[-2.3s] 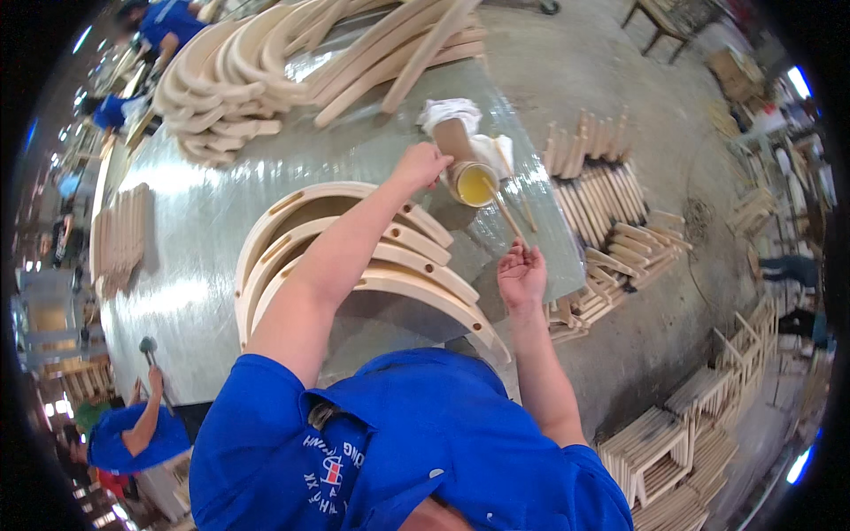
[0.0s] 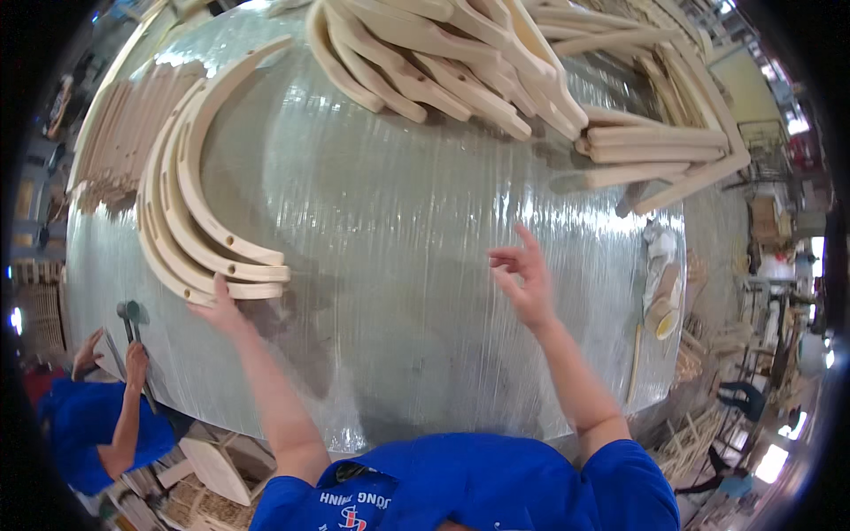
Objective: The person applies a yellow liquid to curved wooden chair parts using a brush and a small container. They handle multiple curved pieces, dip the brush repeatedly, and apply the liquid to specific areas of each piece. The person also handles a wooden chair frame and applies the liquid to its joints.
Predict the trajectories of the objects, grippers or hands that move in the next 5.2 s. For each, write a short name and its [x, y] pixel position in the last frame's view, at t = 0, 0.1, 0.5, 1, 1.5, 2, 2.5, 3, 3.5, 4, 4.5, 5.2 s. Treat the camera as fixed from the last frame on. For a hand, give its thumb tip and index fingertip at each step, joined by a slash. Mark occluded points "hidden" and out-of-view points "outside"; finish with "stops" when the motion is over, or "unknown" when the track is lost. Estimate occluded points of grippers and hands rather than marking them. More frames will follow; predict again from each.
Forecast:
curved wooden chair backrest: [142, 212] [154, 206] [152, 201] [172, 131] hidden hidden hidden hidden hidden hidden hidden hidden
curved wooden chair backrest: [153, 186] [167, 177] [167, 176] [187, 116] [201, 103] stops
curved wooden chair backrest: [169, 166] [185, 159] [184, 154] [207, 99] [221, 81] stops
curved wooden chair backrest: [190, 139] [208, 135] [208, 135] [232, 82] [253, 62] stops
wooden glue applicator stick: [635, 361] [635, 361] [635, 361] [635, 361] [635, 361] [635, 361] [634, 368] [674, 350] [671, 351] [674, 359] [675, 351] [676, 342]
white rag: [657, 242] [657, 242] [657, 242] [657, 242] [657, 242] [657, 242] [657, 242] [657, 242] [657, 253] [598, 287] [573, 324] [616, 320]
left hand: [234, 265]/[202, 276] [228, 271]/[205, 274] [220, 272]/[200, 270] [231, 180]/[208, 184] [311, 297]/[304, 289] [548, 409]/[537, 407] [595, 402]/[585, 401] [638, 282]/[633, 275] [644, 255]/[650, 242] [579, 318]/[583, 293] [580, 352]/[575, 342] [617, 350]/[626, 338]
right hand: [482, 274]/[495, 233] [515, 285]/[527, 248] [530, 302]/[544, 255] [533, 303]/[542, 254] [641, 381]/[647, 369] [636, 406]/[640, 404] [632, 390]/[632, 384] [658, 367]/[656, 364] [649, 362]/[649, 362] [652, 370]/[650, 369] [648, 365]/[648, 366] [657, 356]/[652, 355]

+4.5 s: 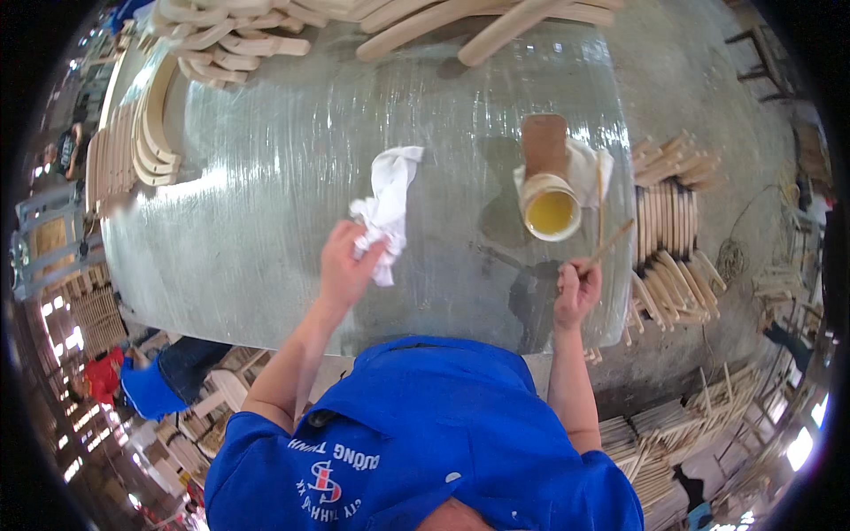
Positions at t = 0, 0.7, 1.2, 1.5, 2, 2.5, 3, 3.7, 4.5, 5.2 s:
curved wooden chair backrest: [137, 133] [137, 133] [137, 133] [137, 133] [137, 133] [137, 133] [137, 133] [121, 164] [113, 160] [85, 181]
curved wooden chair backrest: [145, 117] [145, 117] [145, 117] [145, 117] [145, 117] [145, 117] [143, 134] [140, 143] [144, 123] [145, 118]
curved wooden chair backrest: [155, 96] [155, 96] [155, 96] [155, 96] [155, 96] [155, 96] [144, 117] [133, 134] [141, 111] [141, 111]
wooden glue applicator stick: [604, 248] [592, 231] [564, 255] [575, 251] [570, 261] [542, 296] hidden hidden hidden [602, 249]
white rag: [386, 210] [502, 202] [468, 243] [503, 89] [521, 73] stops
left hand: [393, 243]/[384, 231] [501, 243]/[511, 224] [468, 275]/[466, 255] [499, 122]/[478, 79] [397, 198]/[382, 162] [183, 215]/[180, 212] [178, 175]/[194, 165] [167, 177]/[180, 166] [165, 162]/[166, 161] [158, 153]/[159, 163]
right hand: [569, 268]/[572, 270] [575, 254]/[569, 252] [573, 271]/[577, 267] [570, 271]/[578, 262] [564, 273]/[592, 255] [425, 281]/[439, 259] [416, 278]/[431, 263] [401, 276]/[432, 263] [411, 272]/[418, 260] [597, 274]/[611, 268]

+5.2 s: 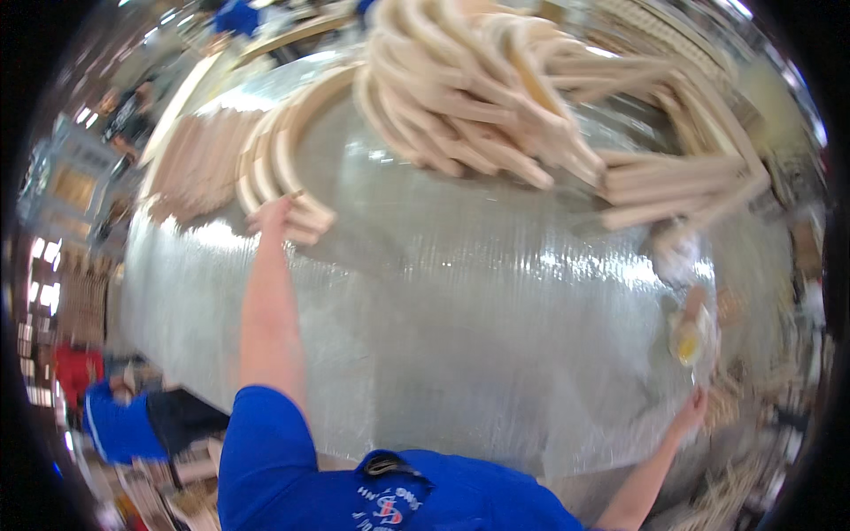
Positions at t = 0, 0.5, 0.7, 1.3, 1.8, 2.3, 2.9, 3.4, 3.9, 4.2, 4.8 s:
curved wooden chair backrest: [248, 153] [206, 187] [275, 287] stops
curved wooden chair backrest: [267, 133] [265, 145] [269, 142] [237, 105] [146, 176] [398, 324] [415, 316] [409, 330] [402, 318] [416, 316] [439, 315]
wooden glue applicator stick: [695, 378] [722, 368] [724, 374] [730, 391] [698, 351] [586, 501] [552, 488] [537, 494] [545, 496] [552, 490] [564, 483]
left hand: [289, 186]/[279, 198] [262, 205]/[256, 214] [261, 195]/[254, 202] [252, 191]/[255, 187] [97, 429]/[63, 362] [282, 491]/[337, 422] [347, 459]/[398, 396] [331, 500]/[378, 425] [301, 476]/[348, 406] [313, 471]/[370, 393] [371, 446]/[430, 379]
right hand: [695, 394]/[700, 390] [714, 370]/[721, 363] [717, 373]/[724, 361] [734, 392]/[736, 382] [706, 359]/[703, 353] [574, 452]/[580, 456] [547, 446]/[544, 444] [521, 446]/[517, 446] [520, 447]/[517, 445] [529, 444]/[527, 442] [541, 440]/[537, 438]

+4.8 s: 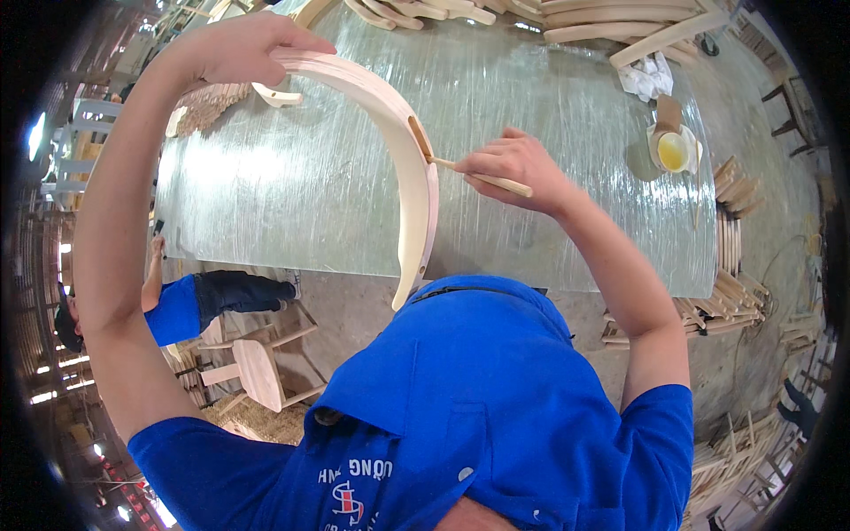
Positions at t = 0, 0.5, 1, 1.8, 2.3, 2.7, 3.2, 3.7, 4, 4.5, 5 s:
curved wooden chair backrest: [396, 113] [404, 105] [406, 105] [481, 131] [488, 118] outside [107, 103] [80, 208] [84, 221] [151, 122] [245, 48]
wooden glue applicator stick: [481, 177] [489, 174] [492, 184] [516, 161] [550, 140] [703, 29] outside outside [536, 1] [508, 33] [574, 91]
left hand: [275, 67]/[324, 48] [288, 55]/[347, 39] [296, 53]/[347, 39] [409, 15]/[426, 23] [393, 17]/[424, 18] [212, 97]/[199, 76] [249, 128]/[222, 133] [219, 171]/[197, 191] [211, 184]/[195, 200] [241, 157]/[219, 167] [284, 93]/[267, 100]
right hand: [475, 175]/[469, 169] [485, 177]/[472, 168] [488, 183]/[477, 174] [502, 166]/[496, 160] [541, 135]/[536, 134] [759, 104]/[728, 65] outside outside [601, 7]/outside [568, 52]/[538, 40] [602, 107]/[589, 96]

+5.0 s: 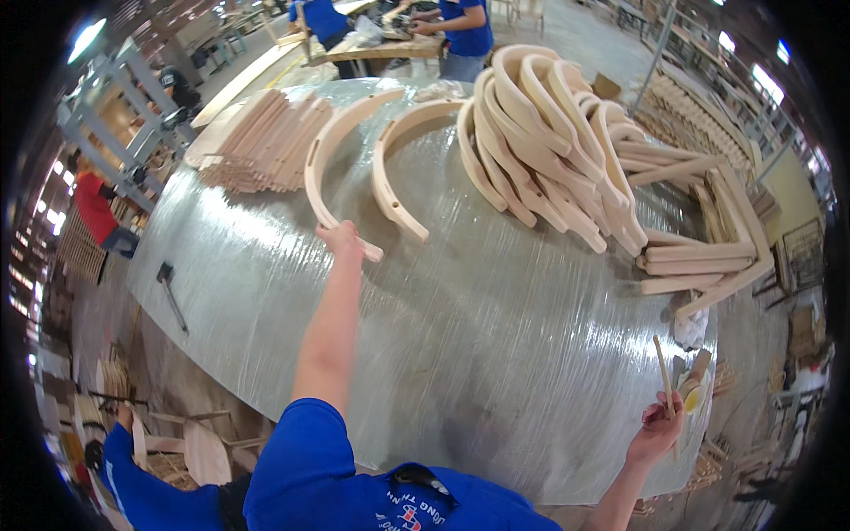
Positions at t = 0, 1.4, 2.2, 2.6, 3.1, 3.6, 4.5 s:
curved wooden chair backrest: [325, 139] [302, 214] stops
curved wooden chair backrest: [396, 129] [339, 228] [336, 236] [336, 236] [345, 241] [344, 239] [333, 246]
wooden glue applicator stick: [665, 385] [378, 179] [339, 198] [335, 199] [344, 193] [350, 194] [329, 227]
left hand: [347, 226]/[321, 219] [382, 331]/[356, 294] [380, 338]/[353, 299] [380, 340]/[356, 301] [394, 349]/[378, 311] [394, 346]/[376, 306] [374, 338]/[354, 301]
right hand: [682, 410]/[673, 391] [367, 182]/[372, 183] [332, 176]/[340, 178] [317, 178]/[324, 175] [340, 179]/[350, 180] [342, 181]/[344, 192] [306, 188]/[307, 185]

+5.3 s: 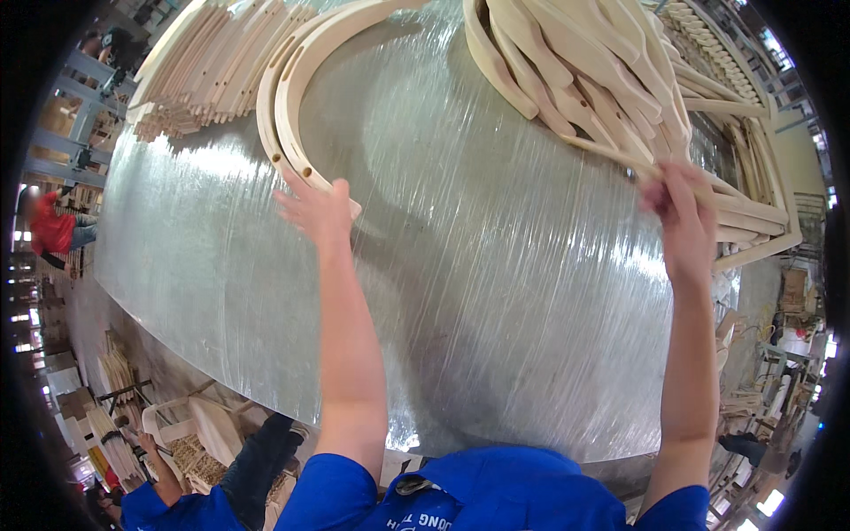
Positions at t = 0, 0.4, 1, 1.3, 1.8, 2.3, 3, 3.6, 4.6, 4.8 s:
curved wooden chair backrest: [297, 69] [304, 34] [314, 34] stops
pair of curved wooden chair backrests: hidden hidden outside outside outside outside [661, 222] [573, 331] [665, 357] [666, 360]
wooden glue applicator stick: [637, 165] [722, 316] [739, 415] [763, 428] [711, 375] [718, 365] [741, 345] [674, 379] [734, 361] [735, 358]
left hand: [328, 189]/[283, 161] [325, 131]/[281, 111] [643, 192]/[619, 140] [644, 151]/[617, 108] [637, 43]/outside outside [609, 396]/[617, 375] [546, 383]/[580, 347] [659, 352]/[668, 322] [704, 325]/[701, 304]
right hand: [672, 175]/[658, 163] [742, 333]/[731, 313] [743, 401]/[753, 397] [753, 425]/[761, 421] [690, 397]/[702, 389] [705, 378]/[716, 365] [697, 389]/[727, 359] [653, 401]/[670, 384] [736, 361]/[733, 360] [738, 356]/[733, 357]

